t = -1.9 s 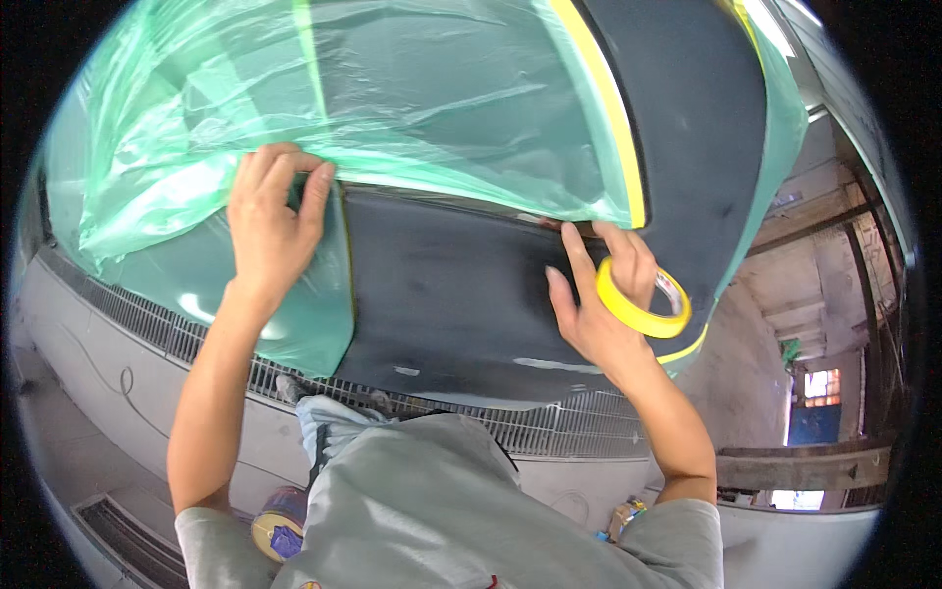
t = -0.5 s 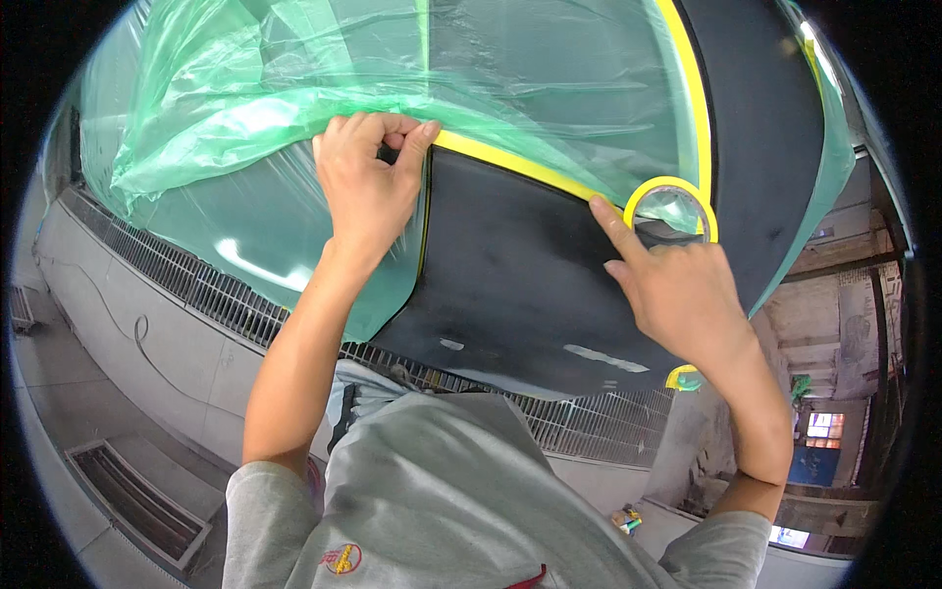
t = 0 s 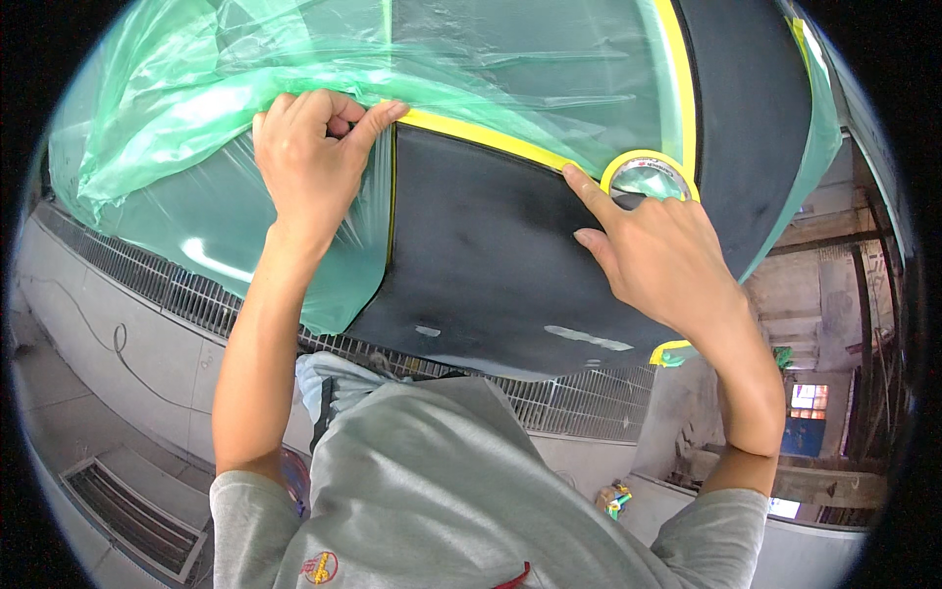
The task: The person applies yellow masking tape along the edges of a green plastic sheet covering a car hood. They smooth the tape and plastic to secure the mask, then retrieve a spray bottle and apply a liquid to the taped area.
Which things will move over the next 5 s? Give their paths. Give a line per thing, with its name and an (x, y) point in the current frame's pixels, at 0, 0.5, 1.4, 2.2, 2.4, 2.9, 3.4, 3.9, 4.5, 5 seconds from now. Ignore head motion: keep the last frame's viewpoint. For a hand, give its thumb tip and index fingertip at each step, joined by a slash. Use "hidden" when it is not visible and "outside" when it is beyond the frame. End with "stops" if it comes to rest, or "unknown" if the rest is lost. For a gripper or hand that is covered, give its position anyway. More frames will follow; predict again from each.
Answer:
yellow masking tape roll: (649, 183) (644, 181) (706, 230) (710, 240) (713, 245) (717, 257) (732, 217) (736, 269) (466, 116) (405, 95)
green plastic sheet: (287, 66) (300, 33) (300, 33) (300, 33) (300, 33) (300, 33) (300, 33) (300, 33) (210, 48) (185, 63)
left hand: (403, 113)/(350, 133) (485, 250)/(521, 178) (526, 262)/(545, 173) (592, 285)/(638, 213) (590, 287)/(640, 217) (580, 281)/(634, 214) (584, 280)/(632, 216) (389, 147)/(398, 87) (165, 219)/(156, 203) (95, 184)/(93, 191)
right hand: (589, 237)/(573, 172) (580, 245)/(579, 178) (657, 283)/(648, 216) (666, 242)/(671, 230) (723, 232)/(726, 227) (647, 215)/(664, 215) (652, 204)/(674, 212) (659, 238)/(672, 245) (340, 168)/(348, 100) (330, 188)/(323, 133)

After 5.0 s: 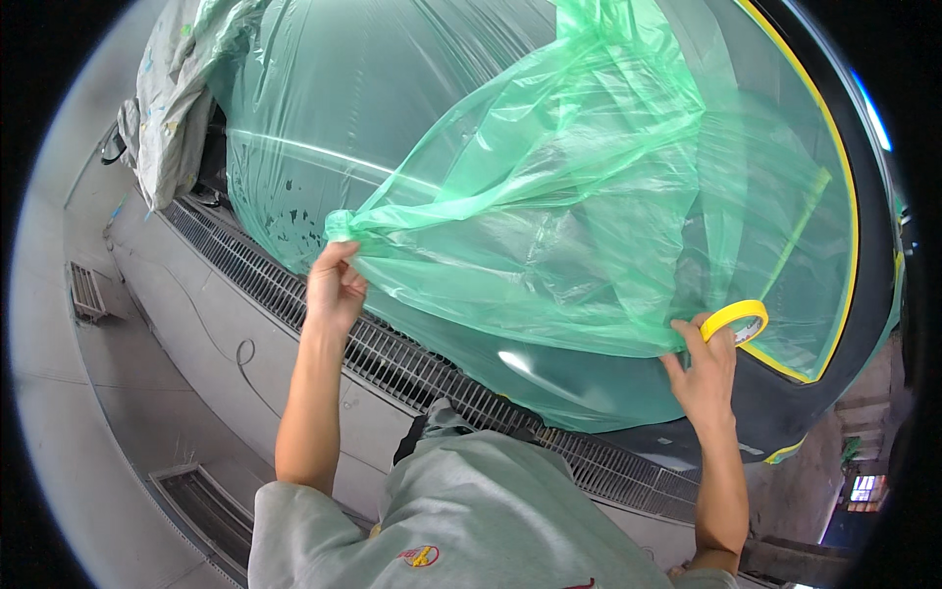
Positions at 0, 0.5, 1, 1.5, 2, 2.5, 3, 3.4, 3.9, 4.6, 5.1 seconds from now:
yellow masking tape roll: (734, 322) (701, 304) (722, 194) outside outside (205, 6) outside hidden hidden hidden hidden
green plastic sheet: (574, 199) (559, 194) (586, 169) (473, 127) (399, 146) (427, 157) (449, 125) (470, 89) (436, 37) (373, 51) (396, 53)
left hand: (352, 241)/(346, 247) (306, 253)/(292, 254) (403, 182)/(389, 183) (286, 282)/(291, 288) (277, 266)/(285, 275) (313, 263)/(310, 266) (307, 62)/(265, 26) (291, 55)/(270, 56) (241, 69)/(240, 67) (195, 89)/(197, 80) (193, 93)/(191, 89)
right hand: (664, 356)/(678, 323) (618, 351)/(642, 317) (618, 234)/(637, 203) outside (258, 12)/(258, 4) (192, 74)/(198, 53) outside unknown

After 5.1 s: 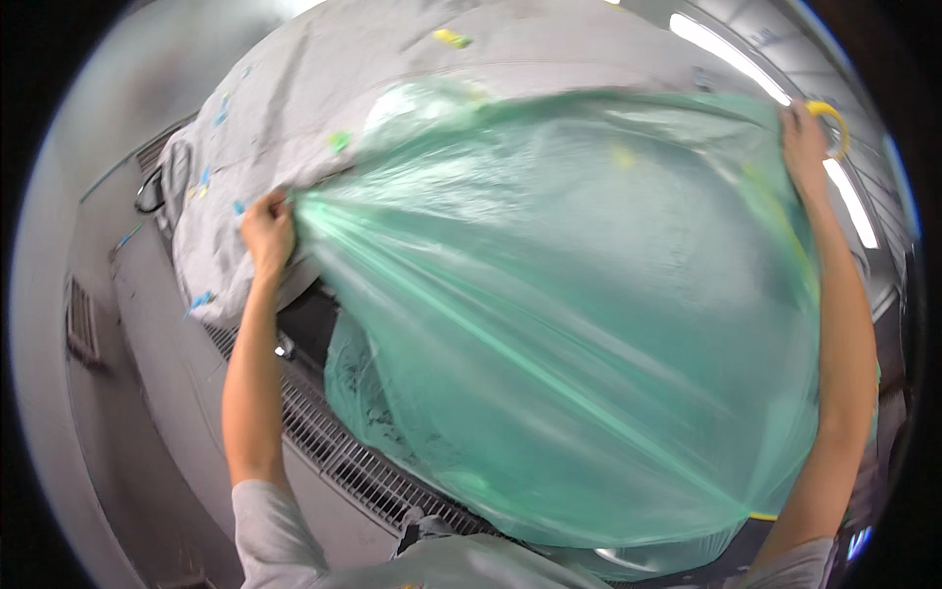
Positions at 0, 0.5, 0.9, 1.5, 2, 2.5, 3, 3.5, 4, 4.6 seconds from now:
yellow masking tape roll: (826, 130) (792, 110) (777, 85) (805, 130) (839, 337) (840, 300) (833, 282) (815, 267) (809, 226) (795, 243)
green plastic sheet: (589, 317) (661, 306) (678, 318) (698, 387) (742, 391) (712, 385) (710, 366) (686, 374) (683, 369) (695, 359)
left hand: (283, 205)/(279, 197) (554, 204)/(582, 157) (666, 123)/(664, 72) (728, 175)/(739, 147) (808, 245)/(810, 236) (727, 213)/(731, 206) (745, 171)/(749, 141) (745, 209)/(725, 193) (766, 239)/(769, 228) (761, 201)/(747, 189)
right hand: (781, 102)/(787, 109) (739, 104)/(753, 118) (715, 101)/(726, 102) (753, 132)/(761, 126) (791, 322)/(817, 300) (796, 300)/(799, 299) (783, 275)/(789, 275) (760, 274)/(775, 260) (763, 247)/(769, 243) (784, 266)/(799, 202)

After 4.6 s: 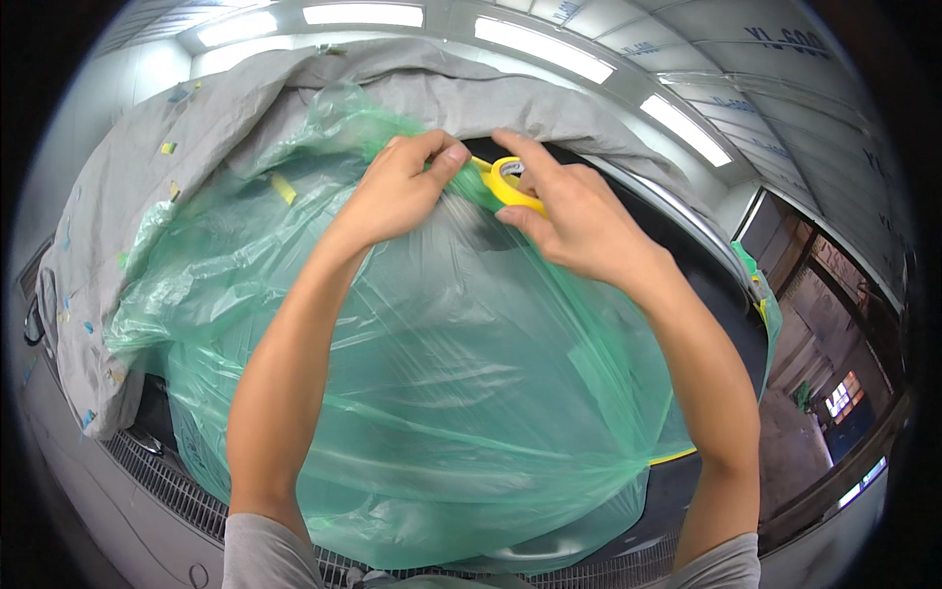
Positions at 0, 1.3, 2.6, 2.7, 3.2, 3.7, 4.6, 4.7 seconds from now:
yellow masking tape roll: (515, 183) (624, 226) (494, 355) (483, 363) (485, 401) (404, 508) outside outside
green plastic sheet: (434, 353) (458, 365) (409, 345) (411, 341) (412, 334) (428, 363) stops
short piece of yellow tape: hidden hidden (341, 95) (347, 85) (363, 80) (355, 55) stops
short piece of yellow tape: hidden hidden hidden hidden hidden hidden (186, 515) (182, 496)
left hand: (464, 161)/(456, 156) (538, 277)/(538, 203) (354, 109)/(329, 96) (360, 101)/(339, 88) (370, 95)/(345, 77) (283, 261)/(282, 251) (206, 505)/(208, 506) (194, 480)/(197, 482)
right hand: (513, 213)/(502, 137) (580, 253)/(585, 215) (513, 322)/(499, 330) (503, 334)/(488, 343) (500, 401)/(498, 403) (396, 520)/(393, 493) outside outside

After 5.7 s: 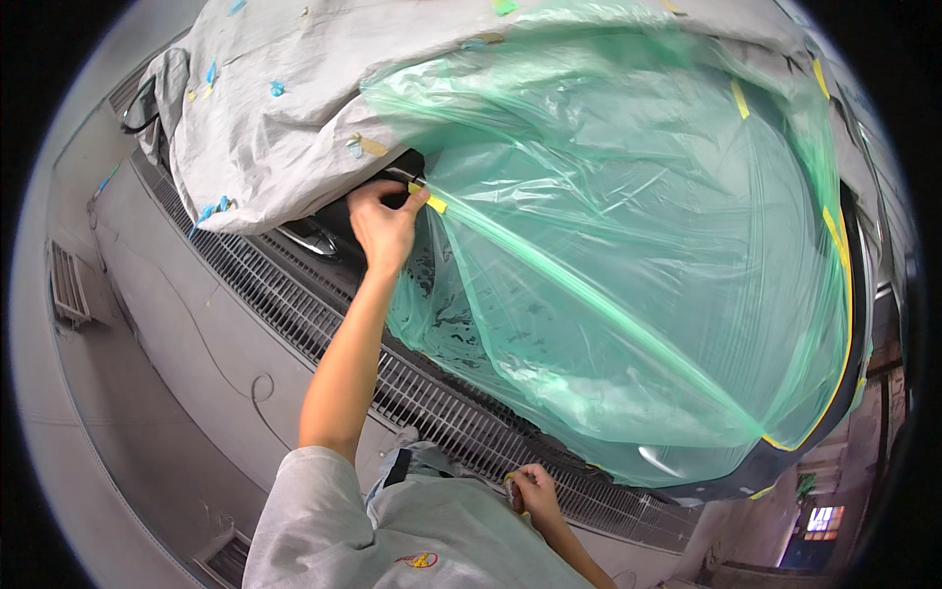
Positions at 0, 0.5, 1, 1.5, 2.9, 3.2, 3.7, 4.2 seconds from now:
yellow masking tape roll: (514, 493) (532, 483) (618, 485) (635, 478) (608, 485) (665, 480) (747, 475) (817, 418)
left hand: (420, 191)/(383, 187) (392, 302)/(385, 308) (626, 476)/(622, 464) (675, 379)/(669, 381) (593, 481)/(598, 469) (653, 478)/(650, 468) (749, 433)/(746, 432) (829, 267)/(818, 260)
right hand: (515, 472)/(515, 476) (528, 479)/(532, 475) (610, 491)/(632, 466) (642, 474)/(631, 460) (609, 487)/(604, 474) (654, 484)/(668, 460) (743, 477)/(746, 457) (827, 422)/(826, 410)

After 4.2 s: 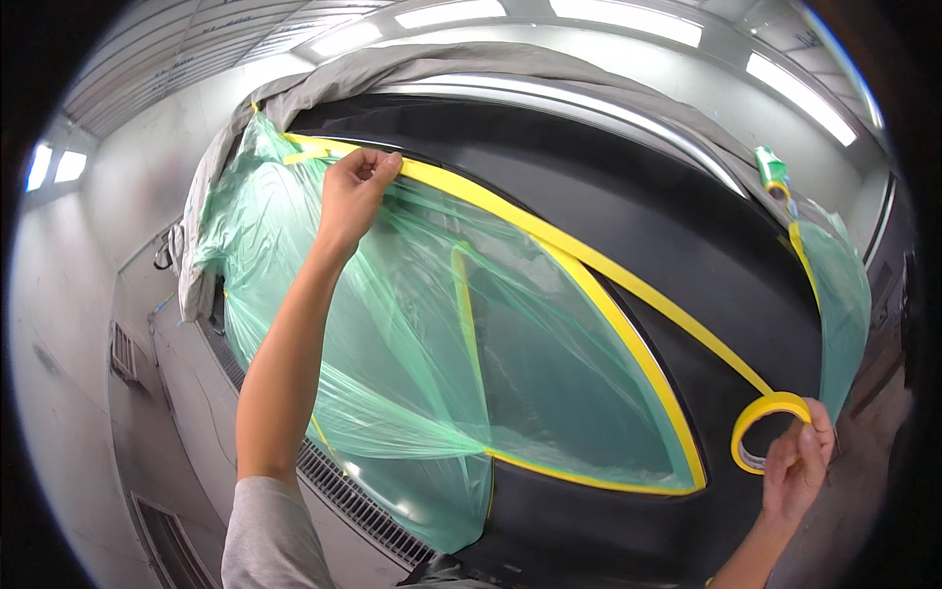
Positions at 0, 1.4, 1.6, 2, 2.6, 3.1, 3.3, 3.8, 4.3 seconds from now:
yellow masking tape roll: (771, 433) (736, 342) (731, 349) (723, 364) (709, 398) (705, 404) (703, 407) (690, 423) (677, 429)
left hand: (396, 158)/(390, 169) (376, 157)/(369, 152) (405, 179)/(399, 156) (449, 205)/(442, 175) (453, 207)/(447, 175) (471, 228)/(467, 187) (490, 249)/(482, 196) (523, 277)/(510, 213) (537, 295)/(526, 227)
right hand: (804, 429)/(797, 403) (769, 309)/(756, 301) (763, 317)/(751, 311) (753, 335)/(745, 326) (739, 374)/(735, 361) (735, 382)/(730, 367) (732, 383)/(730, 372) (721, 396)/(727, 399) (709, 411)/(713, 408)

